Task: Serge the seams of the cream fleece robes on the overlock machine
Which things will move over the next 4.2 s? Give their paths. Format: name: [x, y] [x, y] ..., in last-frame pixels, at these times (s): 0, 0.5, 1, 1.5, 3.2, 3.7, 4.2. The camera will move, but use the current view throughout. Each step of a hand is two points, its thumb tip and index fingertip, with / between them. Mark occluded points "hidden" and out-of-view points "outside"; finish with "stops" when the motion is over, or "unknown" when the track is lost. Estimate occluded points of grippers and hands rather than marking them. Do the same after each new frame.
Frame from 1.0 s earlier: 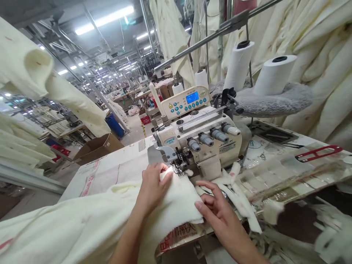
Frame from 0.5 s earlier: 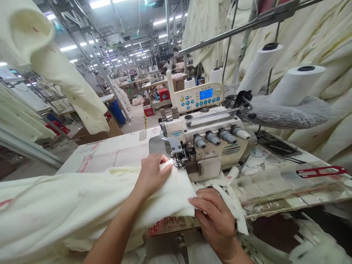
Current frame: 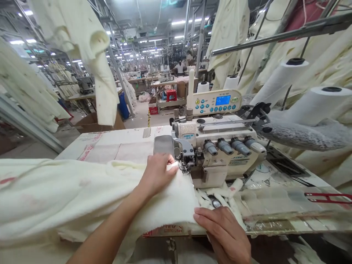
cream fleece robe: [93, 198] [93, 197] [91, 197] [82, 197] [16, 244] outside outside
left hand: [175, 165]/[173, 171] [170, 156]/[170, 157] [186, 194]/[184, 176] [173, 188]/[183, 182] outside/[160, 226] unknown
right hand: [207, 223]/[196, 218] [202, 196]/[193, 194] [198, 187]/[190, 183] [201, 192]/[192, 188] [212, 216]/[209, 205] unknown

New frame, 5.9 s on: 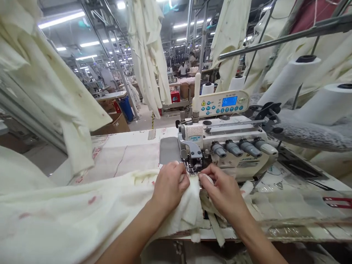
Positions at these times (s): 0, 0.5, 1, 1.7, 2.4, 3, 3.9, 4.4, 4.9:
cream fleece robe: [88, 216] [96, 214] [105, 211] [124, 191] [88, 222] [85, 228] [93, 210] [57, 207] [53, 235]
left hand: [184, 174]/[185, 178] [183, 169]/[184, 173] [185, 171]/[184, 174] [182, 167]/[183, 171] [195, 207]/[201, 202] [199, 215]/[208, 210] [172, 175]/[183, 164] [149, 179]/[160, 159] [204, 223]/[207, 210]
right hand: [201, 174]/[202, 178] [209, 186]/[214, 181] [204, 200]/[193, 180] [205, 195]/[195, 179] [202, 207]/[202, 187] [210, 216]/[205, 192] [203, 179]/[200, 179] [197, 212]/[193, 208] [202, 191]/[210, 204]

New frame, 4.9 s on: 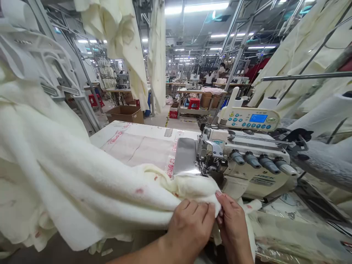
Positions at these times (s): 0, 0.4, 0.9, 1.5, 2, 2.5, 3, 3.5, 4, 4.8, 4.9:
cream fleece robe: [88, 183] [88, 182] [57, 20] [57, 20] [57, 20] [57, 20] hidden hidden hidden hidden hidden
cream fleece robe: hidden hidden hidden [47, 169] [30, 192] [118, 194] [118, 178] [126, 169] [127, 174] [134, 170] [136, 169]
left hand: [211, 213]/[214, 204] [191, 251]/[178, 214] unknown
right hand: [213, 188]/[217, 203] [219, 224]/[221, 206] unknown

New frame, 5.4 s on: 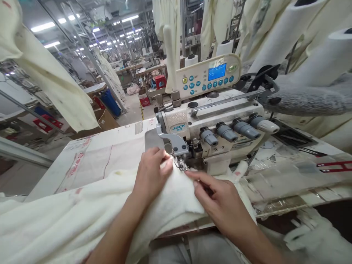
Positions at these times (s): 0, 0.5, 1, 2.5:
cream fleece robe: [88, 224] outside outside outside
left hand: [167, 158]/[170, 162] [191, 215]/[197, 206] [191, 223]/[198, 217] [190, 240]/[193, 215]
right hand: [196, 182]/[185, 175] [197, 211]/[198, 187] [206, 217]/[198, 199] [185, 193]/[193, 206]

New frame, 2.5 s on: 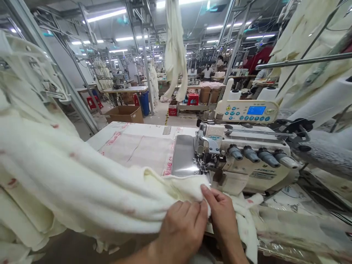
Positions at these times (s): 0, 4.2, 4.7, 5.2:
cream fleece robe: hidden [16, 202] [57, 205] [86, 198]
left hand: [201, 216]/[206, 203] [133, 189]/[115, 208] [153, 129]/[170, 142] [122, 162]/[143, 170]
right hand: [204, 187]/[205, 202] [159, 251]/[155, 230] [166, 227]/[162, 212] [242, 232]/[228, 219]

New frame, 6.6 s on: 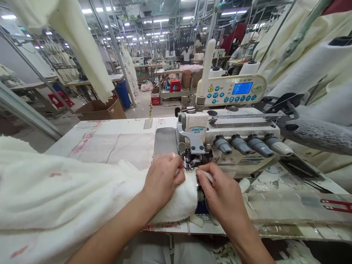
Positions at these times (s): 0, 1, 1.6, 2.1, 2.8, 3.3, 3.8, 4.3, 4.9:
cream fleece robe: [83, 202] [76, 199] [82, 198] [75, 196] [68, 199] [81, 196] [74, 188] [46, 189] [52, 196]
left hand: [178, 167]/[180, 171] [179, 165]/[178, 169] [177, 163]/[174, 168] [185, 192]/[189, 181] [190, 204]/[191, 202] [173, 155]/[172, 153] [171, 136]/[170, 135] [136, 154]/[131, 147] [191, 242]/[177, 215]
right hand: [200, 171]/[198, 174] [191, 197]/[194, 209] [198, 199]/[189, 180] [196, 202]/[199, 186] [209, 211]/[198, 206] [207, 204]/[196, 200] [201, 181]/[197, 177] [180, 212]/[175, 204] [217, 207]/[206, 198]

